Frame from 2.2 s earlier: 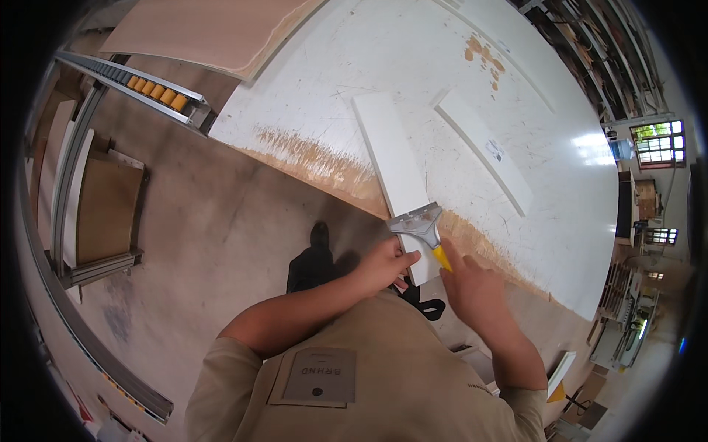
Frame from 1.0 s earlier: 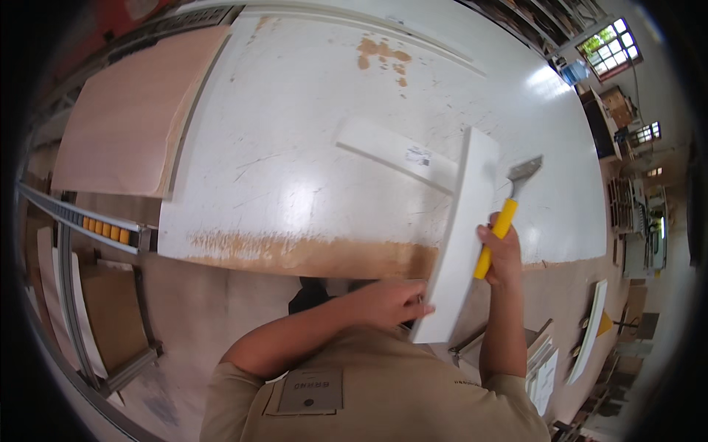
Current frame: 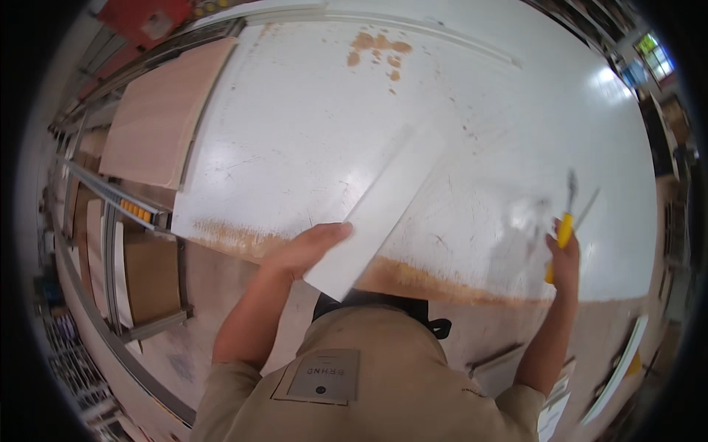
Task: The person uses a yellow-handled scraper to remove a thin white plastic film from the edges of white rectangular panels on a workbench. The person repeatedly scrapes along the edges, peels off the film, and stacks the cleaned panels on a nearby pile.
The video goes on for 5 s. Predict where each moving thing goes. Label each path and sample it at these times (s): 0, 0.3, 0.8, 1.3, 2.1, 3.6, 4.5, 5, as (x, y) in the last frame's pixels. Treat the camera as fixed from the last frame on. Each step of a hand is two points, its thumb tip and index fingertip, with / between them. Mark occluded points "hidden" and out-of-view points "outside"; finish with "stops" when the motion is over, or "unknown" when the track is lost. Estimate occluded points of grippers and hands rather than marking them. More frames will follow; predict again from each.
yellow-handled scraper: (566, 221) (467, 266) (396, 321) (396, 297) (351, 219) (352, 207) (438, 263) (551, 301)
short white panel with label: (376, 212) (389, 236) (398, 252) (403, 253) (317, 295) (366, 241) (391, 272) (523, 331)
left hand: (352, 225)/(356, 238) (371, 274)/(384, 273) (375, 310)/(370, 319) (379, 331)/(371, 329) (317, 294)/(334, 285) (374, 308)/(378, 306) (349, 317)/(367, 308) (388, 327)/(387, 318)
right hand: (552, 240)/(558, 224) (457, 297)/(468, 279) (392, 363)/(406, 327) (393, 342)/(408, 302) (364, 251)/(365, 230) (371, 239)/(362, 209) (403, 296)/(395, 257) (521, 314)/(534, 317)

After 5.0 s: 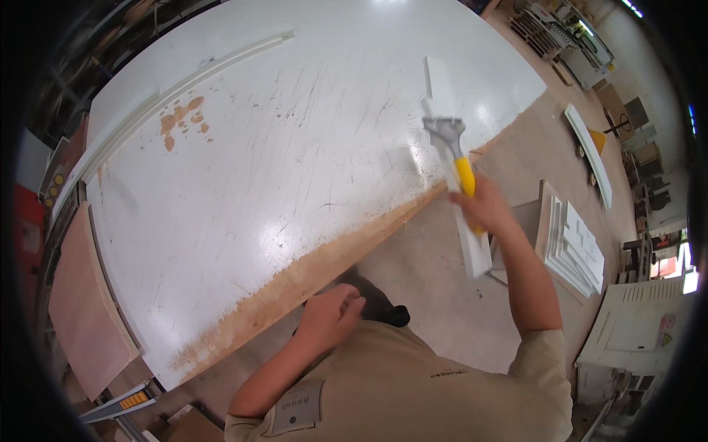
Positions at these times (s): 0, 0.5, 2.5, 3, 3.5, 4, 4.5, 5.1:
yellow-handled scraper: (460, 160) (430, 80) (433, 117) (440, 100) (382, 116) (195, 253) (190, 383) (201, 358)
short white panel with label: (462, 199) (443, 105) (436, 136) hidden hidden hidden (480, 90) (480, 90)
left hand: (363, 301)/(356, 297) (343, 264)/(337, 259) (441, 166)/(431, 168) (426, 193)/(416, 197) (309, 170)/(301, 182) (193, 314)/(201, 310) (222, 370)/(207, 360) (206, 327)/(211, 335)
right hand: (448, 191)/(462, 184) (430, 105)/(442, 99) (437, 144)/(441, 131) (436, 119)/(441, 112) (409, 104)/(408, 98) (225, 227)/(207, 227) (207, 373)/(185, 367) (127, 155)/(113, 132)

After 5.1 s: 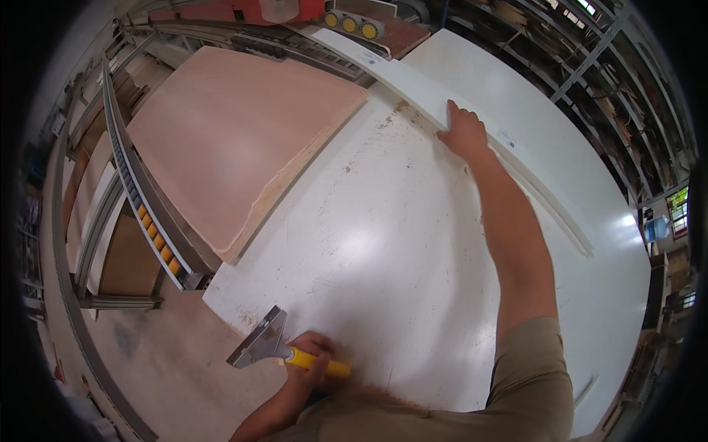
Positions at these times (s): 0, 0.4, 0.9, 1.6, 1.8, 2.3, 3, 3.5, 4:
yellow-handled scraper: (285, 354) (284, 361) (300, 341) (285, 332) (284, 330) (292, 349) (457, 334) (485, 281) (493, 280)
long white panel with label: (398, 77) (466, 108) (470, 117) (411, 277) (425, 283) (462, 323) (483, 325) (497, 301) (478, 303)
long white panel: (531, 177) hidden hidden (471, 295) (473, 292) (485, 370) stops
long white panel: (528, 182) hidden hidden (464, 318) (463, 322) (488, 366) stops
left hand: (325, 352)/(319, 358) (326, 357)/(317, 364) (333, 349)/(325, 354) (323, 344)/(325, 350) (322, 340)/(325, 345) (327, 348)/(335, 349) (471, 337)/(468, 340) (494, 289)/(488, 291) (502, 290)/(494, 286)
right hand: (441, 137)/(454, 101) (539, 185)/(547, 152) (523, 186)/(530, 151) (482, 365)/(505, 334) (479, 369)/(503, 340) (468, 357)/(491, 328) (476, 363)/(498, 342) (495, 346)/(512, 332) outside

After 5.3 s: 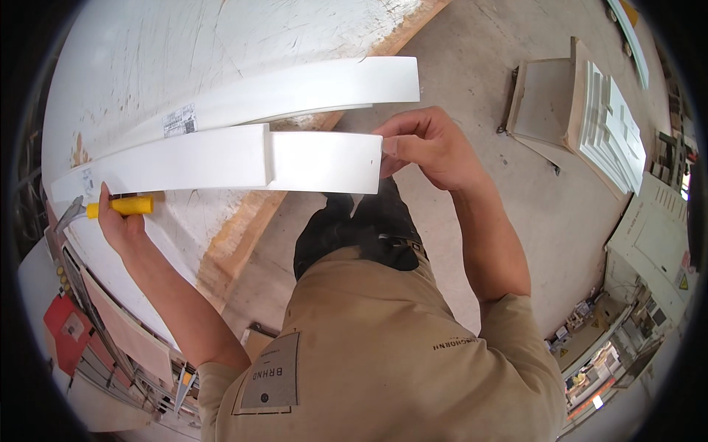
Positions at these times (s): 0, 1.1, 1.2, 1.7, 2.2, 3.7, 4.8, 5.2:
yellow-handled scraper: (93, 210) (109, 206) (114, 207) (125, 184) (130, 212) (320, 270) (356, 218) (619, 174)
short white panel: outside outside outside outside outside outside outside (605, 41)
short white panel with label: outside outside outside outside outside outside outside (634, 62)
long white panel with label: (155, 166) (162, 167) (139, 176) (93, 184) (97, 206) outside outside outside
long white panel: (249, 160) (261, 160) (218, 163) (144, 137) (142, 168) (165, 237) stops
long white panel: (254, 97) (254, 97) (254, 97) (254, 97) (178, 142) (196, 233) stops
left hand: (103, 185)/(110, 179) (116, 181)/(122, 183) (122, 182)/(127, 188) (128, 173)/(140, 170) (124, 197)/(133, 185) (375, 244)/(367, 254) (391, 180)/(388, 192) (604, 151)/(578, 142)
right hand: (381, 142)/(365, 144) (303, 225)/(247, 157) (251, 232)/(182, 191) (247, 114)/(197, 74) (236, 172)/(217, 133) (393, 27)/(381, 53) outside (604, 70)/(602, 61)

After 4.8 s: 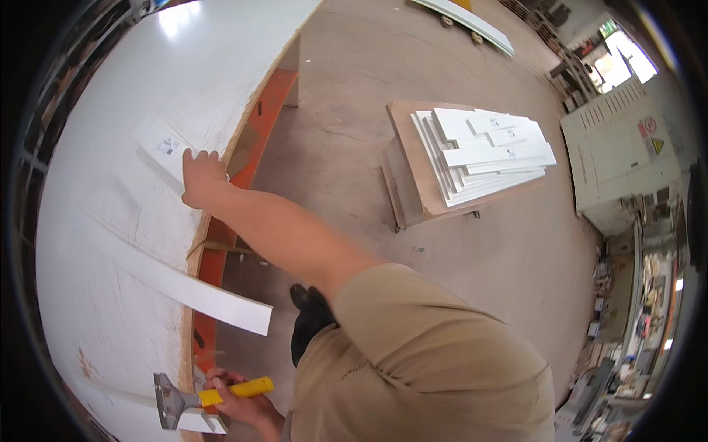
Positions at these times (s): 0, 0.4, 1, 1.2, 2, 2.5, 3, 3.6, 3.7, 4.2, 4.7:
yellow-handled scraper: (204, 398) (199, 374) (419, 162) (431, 159) (395, 170) (310, 239) (242, 289) (223, 296) (203, 292) (138, 264) (105, 234)
short white panel: (175, 168) (367, 112) (513, 131) (507, 132) stops
short white panel with label: (179, 157) (376, 108) (517, 131) (507, 123) stops
long white panel with label: (166, 280) (166, 280) (166, 280) (166, 280) (166, 280) (166, 280) (172, 275) (181, 277) (180, 280) (199, 299) (209, 345)
left hand: (215, 376)/(220, 381) (224, 350)/(229, 343) (431, 163)/(422, 176) (440, 159)/(431, 173) (409, 161)/(405, 165) (250, 332)/(262, 329) (259, 300)/(263, 291) (269, 290)/(272, 283) (281, 293)/(285, 288) (330, 323)/(328, 312) (347, 374)/(344, 360)
right hand: (193, 196)/(194, 153) (370, 149)/(380, 129) (495, 139)/(508, 146) (484, 131)/(502, 134) (439, 204)/(413, 195) (352, 255)/(337, 241) (293, 298)/(254, 284) (270, 307)/(235, 292) (245, 295)/(213, 283) (152, 259)/(139, 246) (118, 217)/(115, 210)

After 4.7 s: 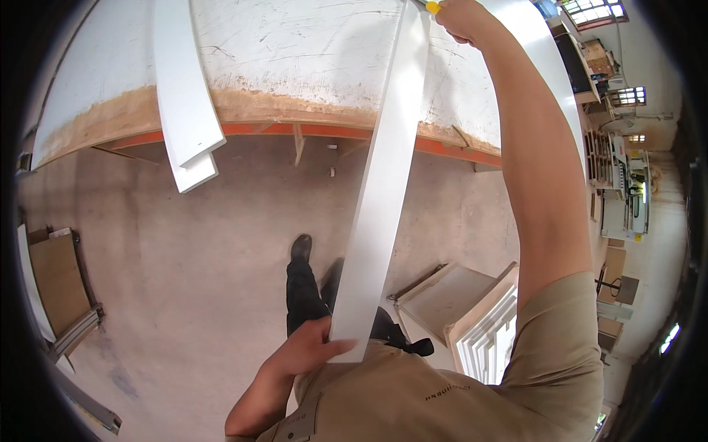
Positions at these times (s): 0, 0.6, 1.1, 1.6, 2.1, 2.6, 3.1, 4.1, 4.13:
yellow-handled scraper: (431, 7) (434, 7) (497, 167) (478, 249) (542, 275) (493, 266) (489, 253) (485, 39) (494, 44)
long white panel with label: (387, 166) (359, 117) (327, 97) (406, 60) (447, 338) (474, 218) (473, 204) (476, 168) (476, 169)
left hand: (352, 342)/(354, 328) (255, 357)/(262, 345) (272, 227)/(255, 217) (312, 235)/(285, 167) (341, 389)/(381, 371) (473, 246)/(463, 216) (462, 288)/(455, 287) (455, 326)/(439, 326) (456, 322)/(439, 322)
right hand: (456, 30)/(460, 27) (427, 18)/(426, 15) (475, 205)/(484, 196) (457, 273)/(463, 267) (527, 308)/(535, 291) (470, 293)/(470, 295) (488, 288)/(497, 275) (488, 63)/(494, 67) (485, 76)/(493, 83)

